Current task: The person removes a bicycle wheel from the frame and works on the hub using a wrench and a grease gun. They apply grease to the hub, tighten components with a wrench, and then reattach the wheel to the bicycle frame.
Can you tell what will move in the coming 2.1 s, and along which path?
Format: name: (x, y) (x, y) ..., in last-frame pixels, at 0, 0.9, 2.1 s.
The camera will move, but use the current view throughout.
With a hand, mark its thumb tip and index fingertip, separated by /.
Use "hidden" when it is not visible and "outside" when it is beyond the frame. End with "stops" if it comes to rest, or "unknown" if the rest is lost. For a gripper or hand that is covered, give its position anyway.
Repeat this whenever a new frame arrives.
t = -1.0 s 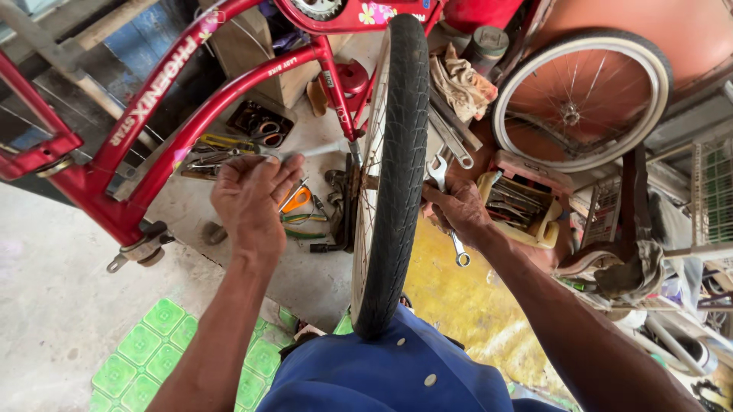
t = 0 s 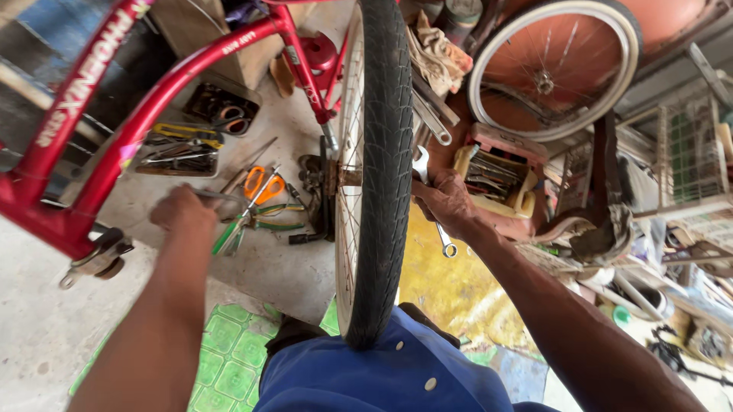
bicycle wheel with black tire and rusty hub: (376, 174) (339, 183) (421, 184)
shiny silver combination wrench: (434, 204) (416, 207) (464, 81)
left hand: (170, 178)/(177, 184) (397, 81)/(381, 18) (460, 132)/(430, 110)
right hand: (406, 182)/(414, 198) (389, 178)/(390, 186) (495, 122)/(467, 120)

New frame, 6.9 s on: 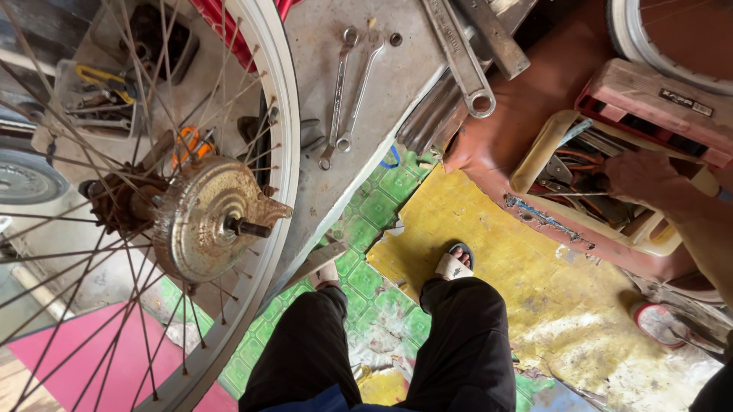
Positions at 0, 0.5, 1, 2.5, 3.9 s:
right hand: (607, 175)/(614, 175) (607, 185)/(610, 182) (586, 171)/(585, 165) outside outside

